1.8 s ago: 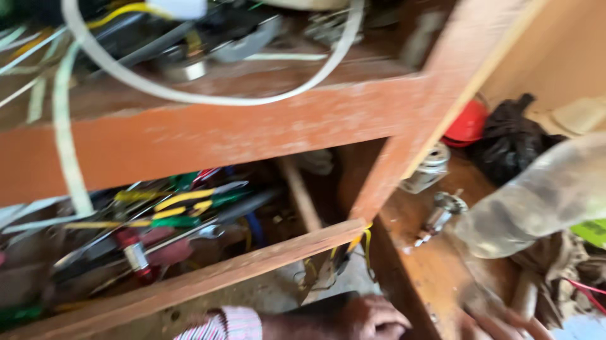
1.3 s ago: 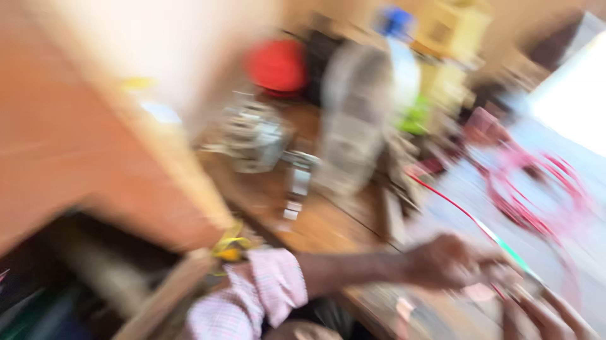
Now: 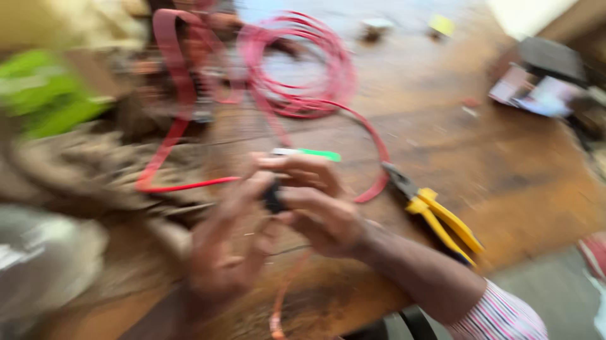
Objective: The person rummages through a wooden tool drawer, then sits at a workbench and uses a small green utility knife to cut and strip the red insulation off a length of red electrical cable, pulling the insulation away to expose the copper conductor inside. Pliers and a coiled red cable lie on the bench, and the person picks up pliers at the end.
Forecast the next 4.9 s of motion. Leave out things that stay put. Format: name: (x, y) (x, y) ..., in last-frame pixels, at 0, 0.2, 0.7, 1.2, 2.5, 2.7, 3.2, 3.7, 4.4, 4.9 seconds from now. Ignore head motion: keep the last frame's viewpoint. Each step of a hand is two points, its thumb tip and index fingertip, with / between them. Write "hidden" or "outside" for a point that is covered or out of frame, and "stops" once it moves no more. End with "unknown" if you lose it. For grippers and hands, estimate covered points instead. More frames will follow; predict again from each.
black electrical tape roll: (274, 195) (273, 185) (267, 180) (270, 185) (268, 184) (269, 185) (266, 187) (269, 183) (260, 195) (271, 178)
left hand: (276, 222)/(259, 178) (272, 215)/(254, 171) (260, 206)/(249, 186) (261, 218)/(249, 200) (258, 208)/(251, 190) (259, 210)/(252, 193) (257, 209)/(246, 193) (255, 211)/(247, 193) (251, 215)/(239, 210) (262, 206)/(250, 177)
right hand: (281, 219)/(278, 198) (282, 208)/(275, 195) (275, 199)/(276, 183) (278, 222)/(268, 201) (270, 210)/(270, 200) (273, 213)/(272, 202) (266, 218)/(263, 202) (269, 213)/(263, 198) (273, 234)/(259, 208) (271, 212)/(267, 194)

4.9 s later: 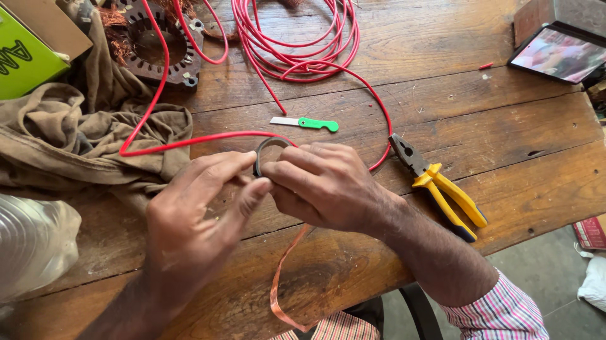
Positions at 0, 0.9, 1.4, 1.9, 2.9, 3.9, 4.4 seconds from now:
black electrical tape roll: (272, 156) (270, 165) (282, 170) (281, 163) (293, 164) (266, 175) (264, 191)
left hand: (261, 189)/(248, 155) (249, 175)/(237, 166) (255, 175)/(240, 161) (261, 185)/(261, 161) (254, 188)/(237, 167) (280, 206)/(243, 147) (280, 209)/(255, 158)
right hand: (272, 194)/(267, 174) (266, 194)/(264, 179) (281, 188)/(278, 179) (279, 186)/(277, 176) (299, 180)/(290, 170) (303, 173)/(293, 134) (297, 181)/(287, 165)

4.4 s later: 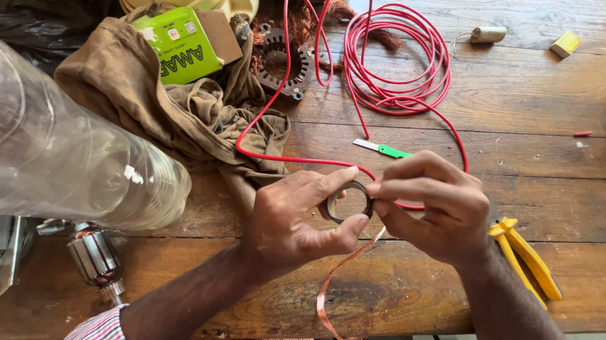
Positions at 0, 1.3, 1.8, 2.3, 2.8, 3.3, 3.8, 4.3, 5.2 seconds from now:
black electrical tape roll: (348, 203) (335, 222) (341, 209) (332, 205) (333, 203) (332, 200) (335, 188) (328, 201) (344, 205)
left hand: (359, 223)/(350, 172) (347, 241)/(342, 196) (353, 227)/(350, 181) (346, 227)/(344, 177) (339, 215)/(333, 174) (340, 213)/(327, 169) (339, 210)/(325, 183) (348, 217)/(331, 211) (348, 222)/(365, 195)
right hand: (378, 202)/(376, 185) (357, 218)/(363, 206) (372, 198)/(373, 170) (359, 215)/(354, 190) (356, 201)/(358, 187) (348, 210)/(347, 182) (355, 192)/(354, 175) (391, 155)/(393, 144) (372, 222)/(366, 236)

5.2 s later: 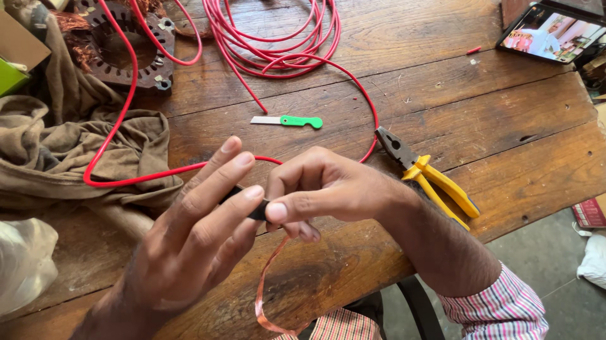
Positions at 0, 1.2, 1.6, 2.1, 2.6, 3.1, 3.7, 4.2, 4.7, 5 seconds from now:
black electrical tape roll: (242, 202) (251, 198) (248, 202) (247, 203) (248, 202) (254, 219) (256, 191) (265, 206) (264, 199) (253, 192)
left hand: (255, 218)/(252, 189) (261, 220)/(254, 190) (252, 213)/(254, 189) (246, 210)/(250, 187) (252, 212)/(256, 182) (248, 214)/(262, 179) (254, 215)/(253, 200) (264, 237)/(254, 237) (274, 233)/(270, 218) (271, 226)/(254, 204)
right hand: (280, 210)/(282, 224) (279, 206)/(276, 224) (276, 205)/(275, 223) (274, 214)/(280, 230) (277, 206)/(275, 225) (307, 218)/(242, 214) (348, 200)/(237, 181) (441, 123)/(256, 140) (371, 144)/(259, 130) (305, 164)/(252, 132)

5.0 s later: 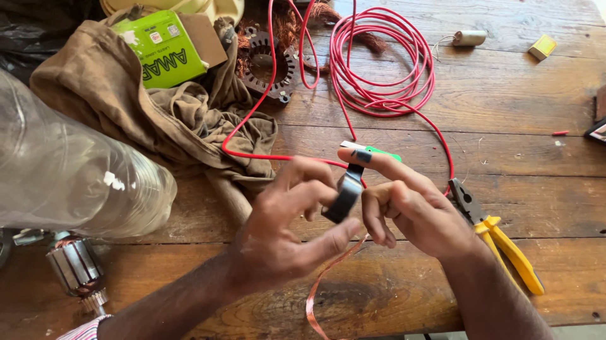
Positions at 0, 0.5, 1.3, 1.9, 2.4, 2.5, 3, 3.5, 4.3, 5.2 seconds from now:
black electrical tape roll: (343, 199) (327, 181) (337, 236) (319, 180) (312, 174) (322, 178) (347, 220) (348, 227) (350, 222) (341, 202)
left hand: (354, 232)/(344, 209) (332, 201)/(318, 153) (337, 224)/(356, 208) (327, 210)/(337, 203) (316, 208)/(330, 198) (322, 215)/(336, 204) (330, 254)/(360, 242) (325, 254)/(359, 246) (341, 230)/(341, 214) (333, 205)/(332, 174)
right hand: (399, 187)/(347, 152) (345, 214)/(333, 188) (378, 210)/(347, 201) (454, 232)/(350, 234) (394, 207)/(363, 182) (386, 203)/(360, 175) (366, 207)/(352, 172) (369, 210)/(361, 179) (374, 214)/(372, 180) (383, 207)/(378, 179)

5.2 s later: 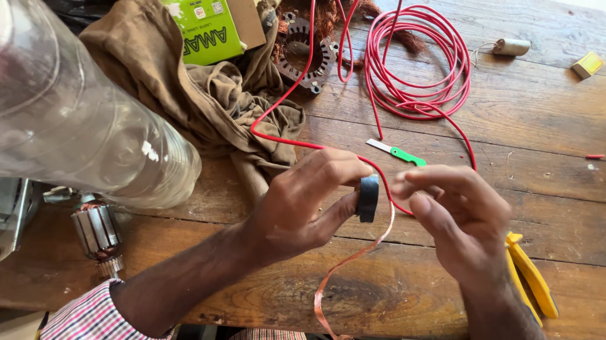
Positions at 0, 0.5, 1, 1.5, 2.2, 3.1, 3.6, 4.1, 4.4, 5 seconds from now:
black electrical tape roll: (368, 198) (375, 205) outside hidden hidden hidden hidden hidden hidden hidden
small green utility knife: (397, 152) (397, 152) (397, 152) (397, 152) (397, 152) (410, 156) (423, 163) (419, 155) (417, 152) (395, 152)
red electrical cable: (312, 145) (312, 145) (312, 145) (312, 145) (312, 145) (327, 174) (329, 184) (330, 181) (347, 183) (346, 184)
left hand: (359, 200)/(364, 170) (365, 211)/(372, 187) outside outside (368, 186)/(387, 174) (360, 191)/(352, 186) (342, 202)/(356, 191) (328, 198)/(353, 187) (339, 187)/(340, 178) (342, 189)/(333, 182)
right hand: (409, 209)/(407, 181) (373, 231)/(405, 173) (426, 175)/(429, 149) (437, 154)/(439, 140) (437, 220)/(442, 204) (420, 168)/(421, 153) (431, 170)/(411, 143) (422, 162)/(406, 144) (421, 160)/(409, 139) (396, 174)/(392, 148)

